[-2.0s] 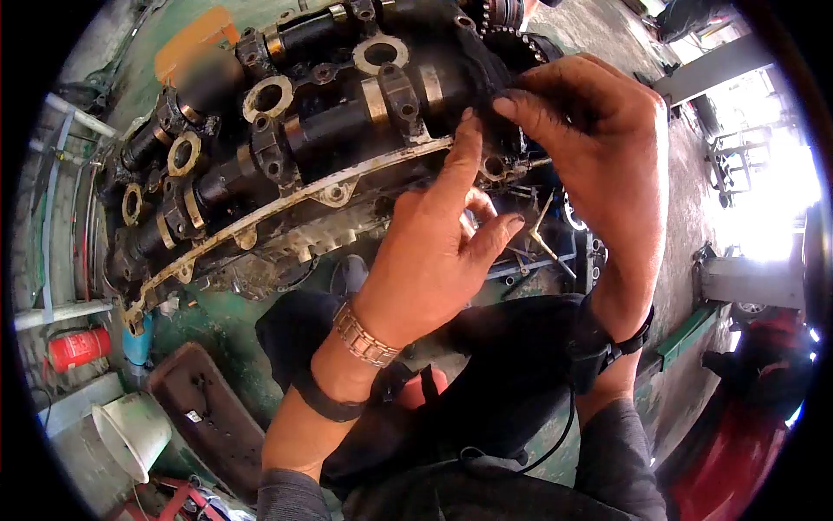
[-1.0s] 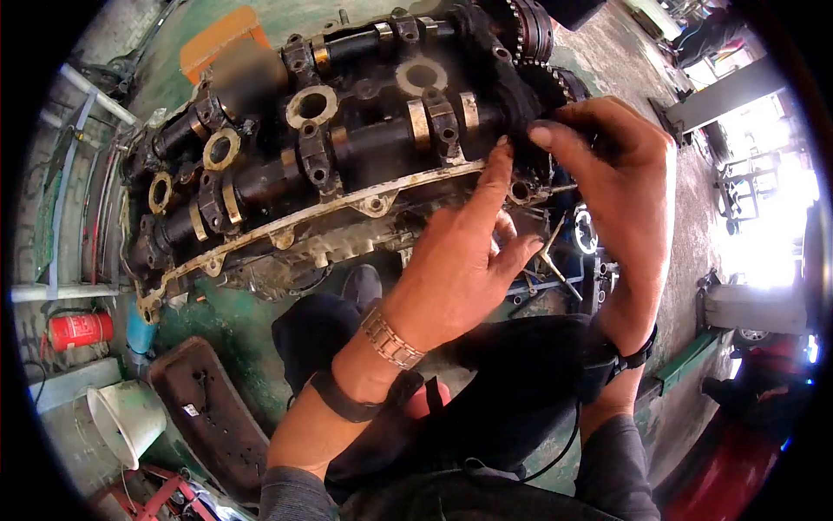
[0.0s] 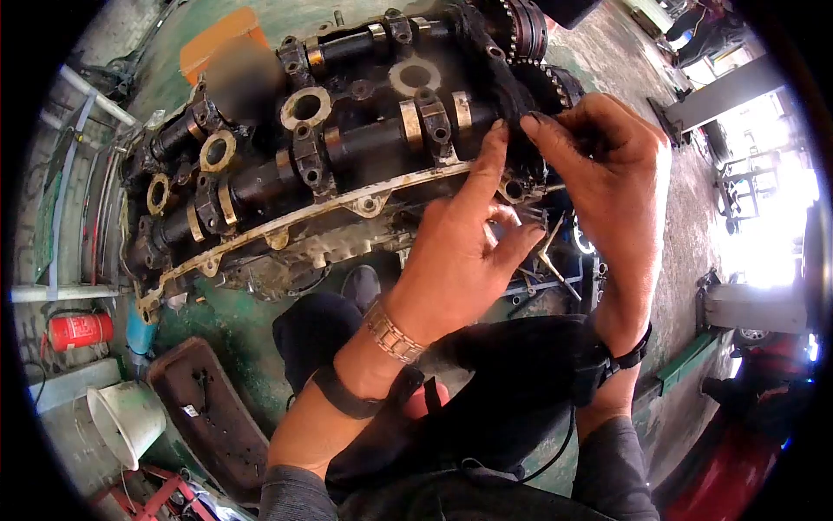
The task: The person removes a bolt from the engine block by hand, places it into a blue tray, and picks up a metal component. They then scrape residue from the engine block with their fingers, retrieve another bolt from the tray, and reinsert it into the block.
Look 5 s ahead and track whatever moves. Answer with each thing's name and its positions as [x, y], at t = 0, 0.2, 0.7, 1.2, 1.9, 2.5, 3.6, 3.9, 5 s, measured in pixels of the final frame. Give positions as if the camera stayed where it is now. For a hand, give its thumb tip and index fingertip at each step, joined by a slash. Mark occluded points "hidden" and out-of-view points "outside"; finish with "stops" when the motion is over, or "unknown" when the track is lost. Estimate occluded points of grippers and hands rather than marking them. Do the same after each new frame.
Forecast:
left hand: [530, 236]/[490, 127] [531, 232]/[491, 122] [525, 234]/[491, 128] [531, 233]/[495, 126] [532, 233]/[496, 125] [533, 230]/[479, 130] [536, 234]/[488, 140] [523, 235]/[487, 139] [507, 217]/[461, 147]
right hand: [539, 121]/[566, 127] [549, 128]/[563, 117] [549, 133]/[561, 113] [532, 129]/[558, 128] [539, 138]/[553, 116] [534, 142]/[557, 119] [535, 135]/[551, 118] [640, 146]/[652, 121] [514, 273]/[511, 271]

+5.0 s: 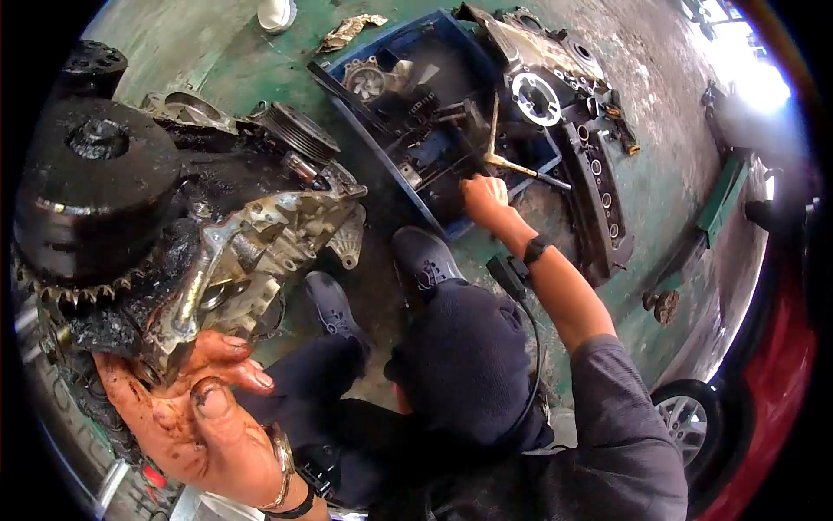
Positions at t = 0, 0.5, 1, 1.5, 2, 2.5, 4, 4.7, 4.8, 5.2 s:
silver combination wrench: hidden [461, 214] [473, 224] [472, 210] [505, 190] hidden hidden hidden hidden hidden
left hand: [200, 373]/[117, 310] [191, 382]/[113, 318] [191, 375]/[119, 306] [196, 381]/[111, 302] [209, 381]/[108, 301] [225, 370]/[104, 315] [213, 389]/[115, 294] [204, 390]/[111, 291] [209, 389]/[117, 285] [208, 385]/[114, 283]
right hand: [470, 193]/[467, 190] [480, 211]/[477, 206] [477, 230]/[467, 215] [481, 215]/[495, 210] [462, 193]/[460, 192] [453, 190]/[455, 191] unknown

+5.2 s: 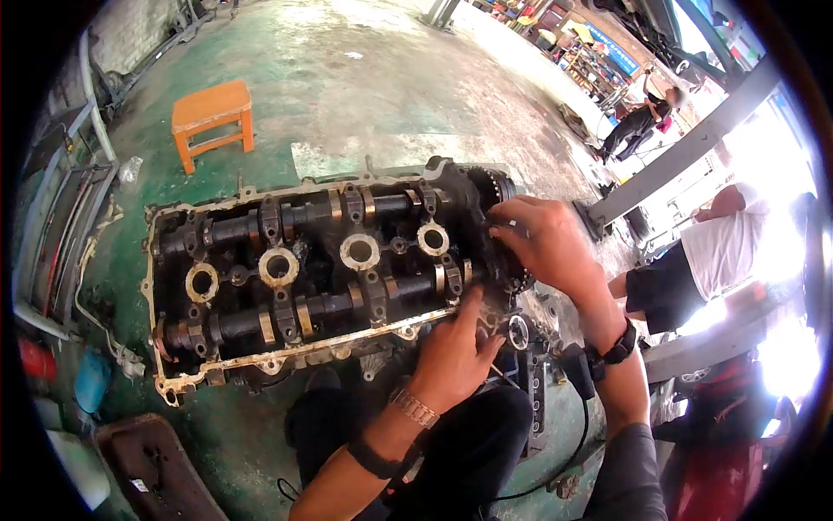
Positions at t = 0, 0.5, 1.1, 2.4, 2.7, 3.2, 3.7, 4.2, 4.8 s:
left hand: [495, 336]/[472, 283] [501, 343]/[472, 282] [500, 339]/[479, 269] [497, 341]/[478, 269] [499, 339]/[477, 268] [494, 341]/[477, 273] [493, 340]/[475, 271] [486, 336]/[460, 276] [468, 335]/[454, 275]
right hand: [497, 228]/[499, 211] [483, 220]/[507, 220] [490, 226]/[504, 219] [489, 222]/[506, 220] [485, 222]/[506, 221] [488, 221]/[503, 215] [510, 334]/[514, 324] [465, 367]/[467, 362] [478, 369]/[480, 363]

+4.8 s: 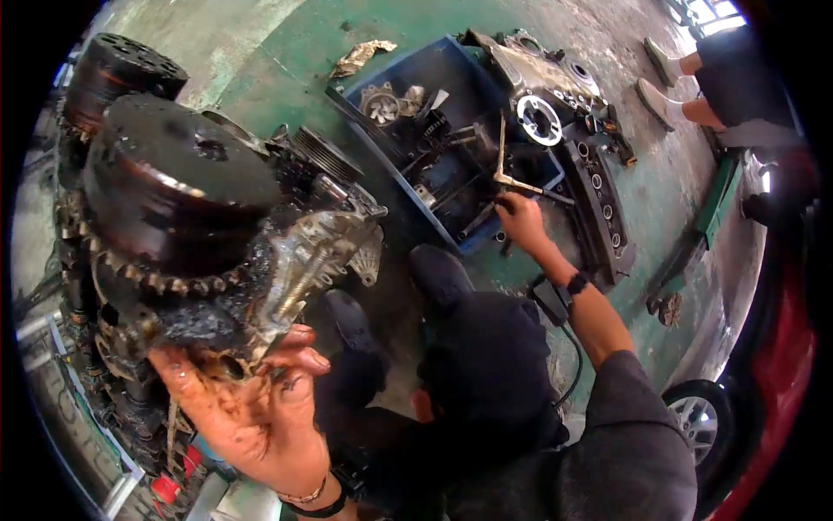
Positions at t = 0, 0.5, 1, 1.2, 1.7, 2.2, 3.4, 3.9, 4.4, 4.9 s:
silver combination wrench: hidden hidden [478, 214] [513, 173] [530, 190] [502, 208] stops
left hand: [270, 363]/[143, 316] [276, 351]/[145, 317] [244, 364]/[153, 330] [236, 364]/[155, 329] [243, 371]/[160, 319] unknown
right hand: [498, 203]/[499, 193] [472, 228]/[469, 217] [484, 213]/[493, 207] [517, 174]/[522, 170] [535, 192]/[541, 189] [516, 211]/[513, 203] [470, 217]/[473, 212] [460, 236]/[462, 230] [459, 229]/[463, 220] [460, 212]/[468, 206]

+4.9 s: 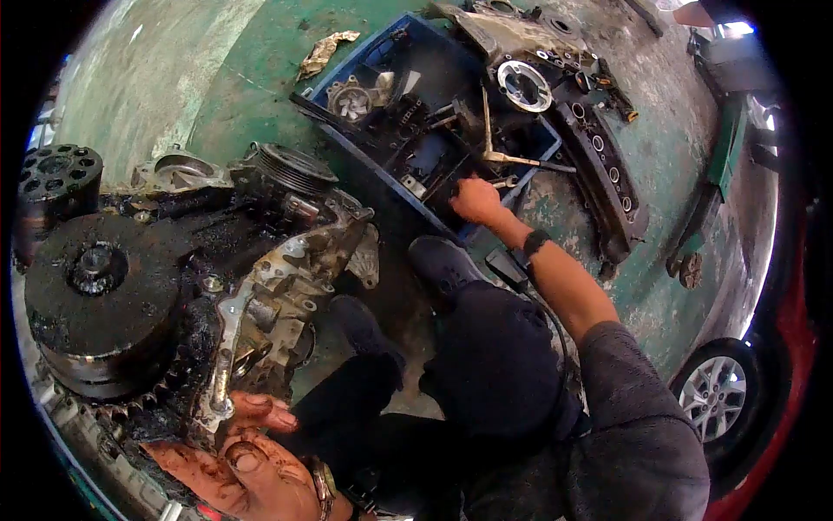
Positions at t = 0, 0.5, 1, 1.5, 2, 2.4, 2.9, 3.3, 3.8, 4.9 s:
left hand: [206, 460]/[132, 404] [206, 456]/[136, 410] [202, 453]/[134, 415] [200, 449]/[134, 401] [200, 506]/[133, 418] [236, 494]/[178, 404] [259, 427]/[144, 376] [252, 434]/[123, 378] [251, 445]/[117, 381] [248, 443]/[124, 372]
right hand: [454, 197]/[462, 189] [453, 203]/[458, 190] [432, 183]/[427, 171] [427, 175]/[418, 157] [439, 166]/[441, 163] [437, 164]/[439, 160] [439, 165]/[446, 157] [459, 64]/[463, 36] unknown

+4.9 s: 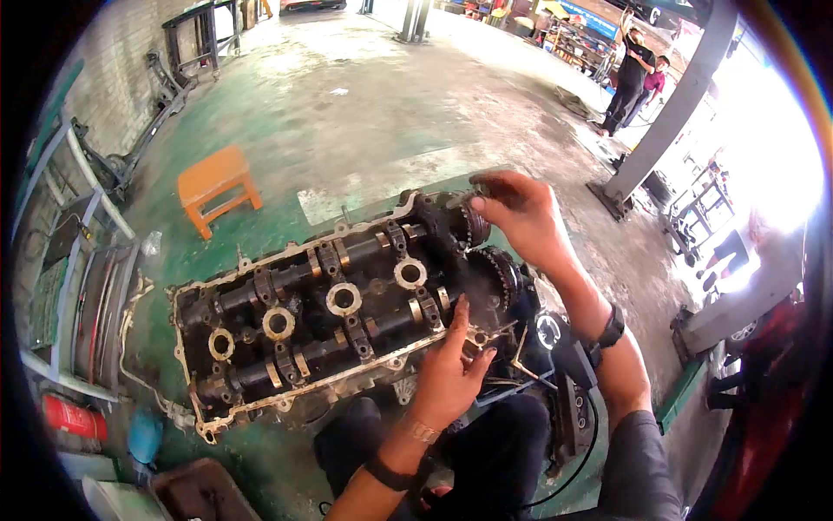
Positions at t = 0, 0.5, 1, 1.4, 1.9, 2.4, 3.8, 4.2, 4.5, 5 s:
long steel bolt: [463, 198] [438, 187] [433, 191] [432, 192] hidden hidden hidden hidden hidden hidden
left hand: [488, 351]/[456, 295] [488, 350]/[459, 295] [489, 350]/[457, 293] [488, 352]/[457, 294] [491, 346]/[461, 292] [494, 344]/[459, 291] [488, 348]/[455, 291] [487, 349]/[456, 291] [487, 349]/[455, 292] [465, 352]/[468, 318]
right hand: [477, 200]/[476, 179] [443, 180]/[446, 165] [442, 185]/[443, 170] [438, 180]/[446, 172] [542, 295]/[544, 287] [527, 313]/[531, 300] [507, 216]/[506, 205] [454, 251]/[467, 230] [574, 191]/[556, 201] [579, 264]/[563, 265]

